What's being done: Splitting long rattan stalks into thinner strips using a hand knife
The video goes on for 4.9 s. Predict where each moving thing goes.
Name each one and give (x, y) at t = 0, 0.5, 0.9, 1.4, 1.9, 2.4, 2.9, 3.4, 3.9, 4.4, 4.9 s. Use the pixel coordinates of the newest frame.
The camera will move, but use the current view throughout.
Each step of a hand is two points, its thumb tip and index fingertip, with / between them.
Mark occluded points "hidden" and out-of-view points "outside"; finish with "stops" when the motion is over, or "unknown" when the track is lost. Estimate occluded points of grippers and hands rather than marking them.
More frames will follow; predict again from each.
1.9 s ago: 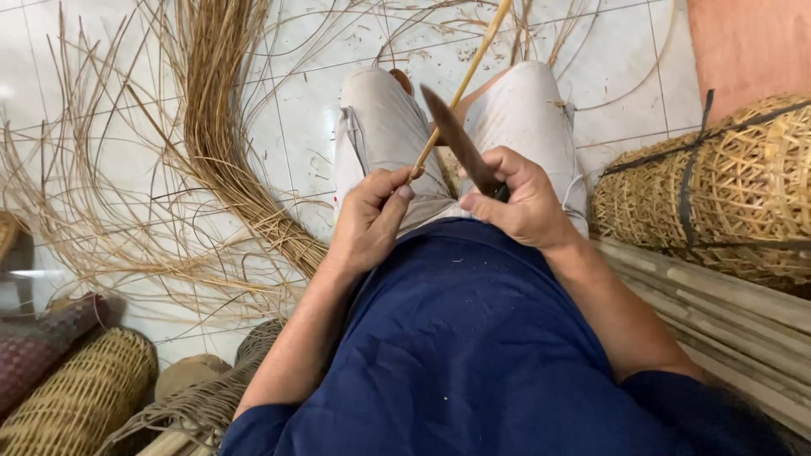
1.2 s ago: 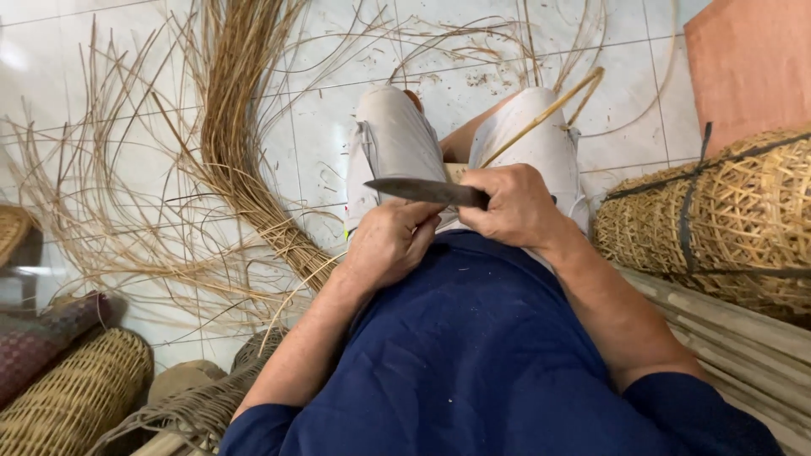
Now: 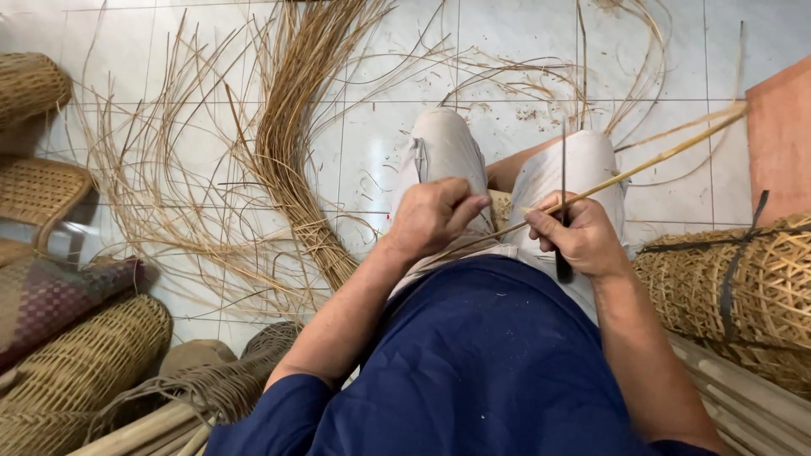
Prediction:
black-handled knife: (564, 203) (601, 186) (499, 201) (520, 234) (560, 227) (597, 164) (571, 176) (547, 172) (522, 181) (484, 203) (575, 210)
long rattan stalk: (606, 184) (627, 166) (579, 122) (592, 154) (614, 159) (581, 161) (597, 150) (595, 144) (540, 141) (576, 133) (586, 153)
left hand: (484, 199)/(464, 205) (483, 233)/(489, 222) (470, 205)/(476, 206) (473, 234)/(478, 239) (473, 232)/(483, 221) (397, 220)/(400, 216) (469, 225)/(474, 220) (441, 226)/(444, 222) (450, 217)/(449, 215) (482, 211)/(492, 209) (487, 223)/(497, 222)
right hand: (527, 214)/(533, 222) (558, 187)/(560, 197) (508, 230)/(498, 185) (516, 234)/(506, 194) (549, 213)/(532, 178) (594, 173)/(577, 152) (568, 189)/(555, 162) (547, 193)/(534, 166) (521, 193)/(507, 160) (498, 232)/(482, 183) (566, 201)/(566, 149)

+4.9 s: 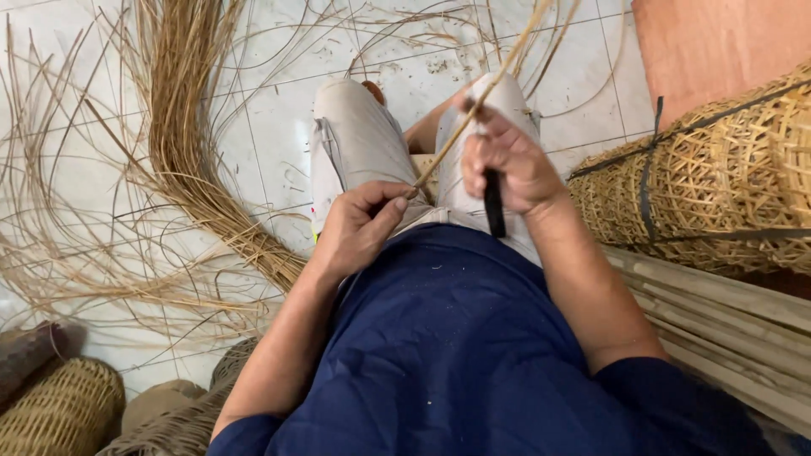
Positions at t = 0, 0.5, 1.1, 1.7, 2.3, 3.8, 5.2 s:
black-handled knife: (487, 162) (442, 197) (407, 178) (393, 182) (386, 180) (389, 195) (386, 196)
long rattan stalk: (482, 101) (486, 115) (476, 103) (479, 106) (460, 104) (472, 113) (472, 118)
left hand: (403, 198)/(414, 193) (407, 197)/(419, 191) (411, 191)/(424, 197) (420, 194)/(427, 199) (414, 190)/(414, 206) (419, 203)/(425, 205) (416, 210)/(419, 211)
right hand: (476, 155)/(462, 100) (437, 204)/(443, 190) (430, 205)/(410, 151) (421, 212)/(401, 157) (417, 208)/(406, 152) (416, 219)/(400, 152) (417, 219)/(402, 161)

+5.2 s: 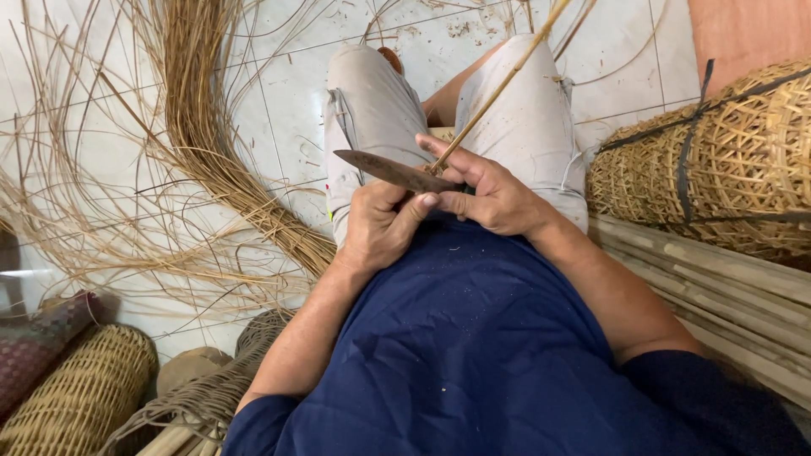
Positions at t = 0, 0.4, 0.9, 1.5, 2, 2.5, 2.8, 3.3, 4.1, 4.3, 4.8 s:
black-handled knife: (403, 175) (451, 118) (455, 141) (494, 143) (547, 152) (498, 111) (431, 154) (486, 114) (419, 140) (418, 145) (419, 147)
long rattan stalk: (499, 89) (497, 90) (518, 80) (496, 85) (473, 76) (510, 84) (529, 85) (506, 80) (494, 81) (494, 81) (508, 90)
left hand: (434, 191)/(437, 192) (420, 177)/(424, 172) (421, 182)/(429, 161) (428, 186)/(437, 170) (420, 177)/(424, 160) (403, 171)/(409, 168) (415, 174)/(420, 182) (415, 184)/(421, 190) (457, 164)/(461, 170) (453, 162)/(460, 175) (446, 171)/(450, 174)
right hand: (436, 200)/(420, 137) (463, 153)/(455, 125) (430, 169)/(453, 165) (457, 151)/(463, 160) (573, 108)/(519, 95) (500, 131)/(483, 91) (448, 181)/(429, 150) (487, 139)/(477, 96) (448, 178)/(435, 122) (446, 180)/(434, 123) (444, 184)/(433, 131)

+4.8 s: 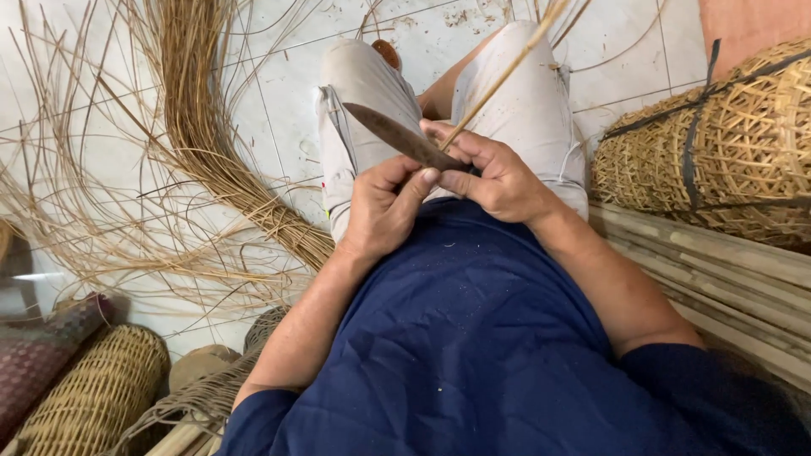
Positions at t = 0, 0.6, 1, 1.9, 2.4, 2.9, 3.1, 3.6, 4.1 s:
black-handled knife: (411, 143) (537, 122) (422, 149) (410, 139) (405, 143) (400, 151) (412, 131) (401, 159) (401, 155)
long rattan stalk: (499, 81) (486, 88) (502, 70) (496, 70) (557, 83) (483, 73) stops
left hand: (438, 167)/(443, 170) (392, 189)/(402, 195) (418, 172)/(431, 185) (424, 155)/(435, 170) (418, 164)/(428, 175) (432, 165)/(434, 174) (425, 164)/(426, 166) (430, 166)/(439, 185) (431, 170)/(437, 177)
right hand: (438, 180)/(425, 127) (523, 85)/(511, 39) (443, 179)/(419, 131) (436, 172)/(419, 120) (436, 175)/(422, 118) (433, 181)/(421, 124) (436, 174)/(423, 127) (431, 184)/(417, 116) (434, 183)/(416, 123)

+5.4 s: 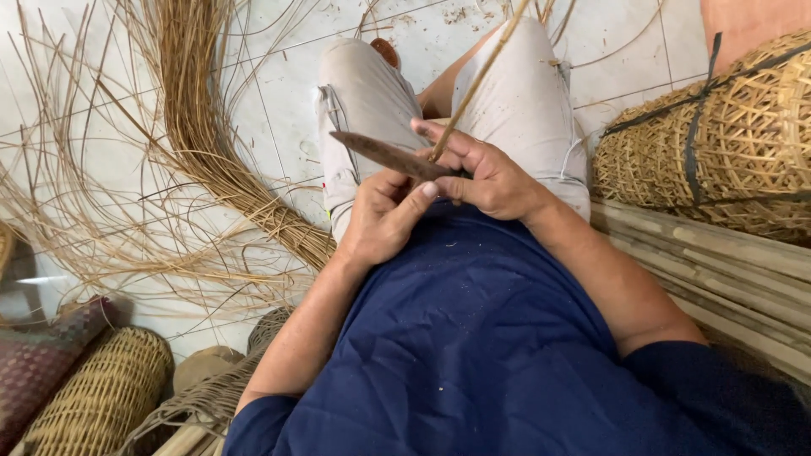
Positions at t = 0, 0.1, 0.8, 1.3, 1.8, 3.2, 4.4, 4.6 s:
black-handled knife: (402, 160) (399, 161) (486, 129) (422, 154) (534, 101) (512, 118) (528, 90) (457, 165)
long rattan stalk: (479, 79) (489, 81) (491, 84) (511, 78) (502, 76) (482, 70) (506, 59) (510, 59)
left hand: (427, 163)/(436, 178) (427, 165)/(433, 178) (418, 179)/(422, 177) (415, 180)/(420, 187) (411, 186)/(416, 188) (410, 176)/(413, 180) (393, 148)/(398, 161) (410, 151)/(416, 170)
right hand: (433, 186)/(412, 123) (431, 187)/(412, 124) (479, 135)/(458, 86) (449, 186)/(421, 147) (523, 82)/(504, 43) (499, 99)/(473, 56) (521, 78)/(487, 49) (444, 152)/(416, 125)

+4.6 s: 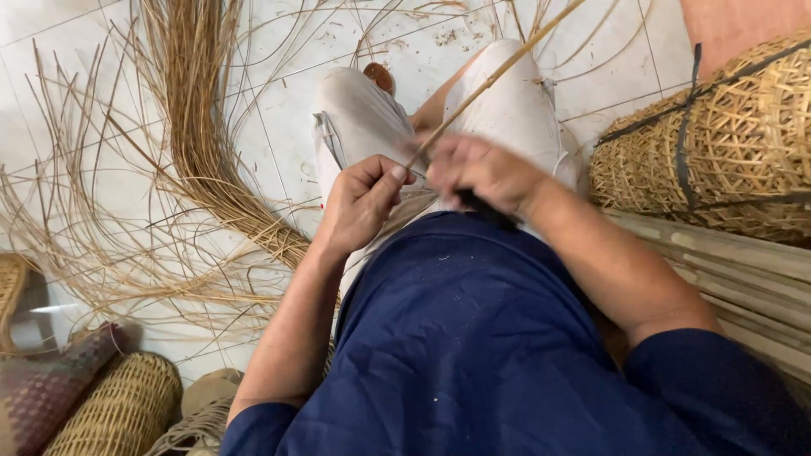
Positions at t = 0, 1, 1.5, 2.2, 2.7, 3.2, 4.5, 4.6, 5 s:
black-handled knife: (444, 184) (454, 187) (480, 149) (480, 143) (391, 189) (409, 176) (481, 123) (466, 198) (417, 191)
long rattan stalk: (489, 82) (481, 82) (501, 77) (478, 78) (509, 103) (499, 92) (485, 90) (485, 93) (509, 98)
left hand: (400, 172)/(407, 189) (411, 180)/(415, 191) (406, 180)/(410, 189) (397, 179)/(409, 190) (414, 189)/(417, 204) (408, 185)/(413, 197) (398, 187)/(407, 191) (403, 184)/(411, 189) (407, 195)/(413, 213)
right hand: (431, 172)/(403, 147) (470, 140)/(456, 103) (465, 137)/(437, 98) (468, 134)/(440, 93) (425, 211)/(390, 183) (439, 202)/(402, 169) (481, 132)/(454, 83) (449, 184)/(447, 202) (442, 212)/(430, 194)

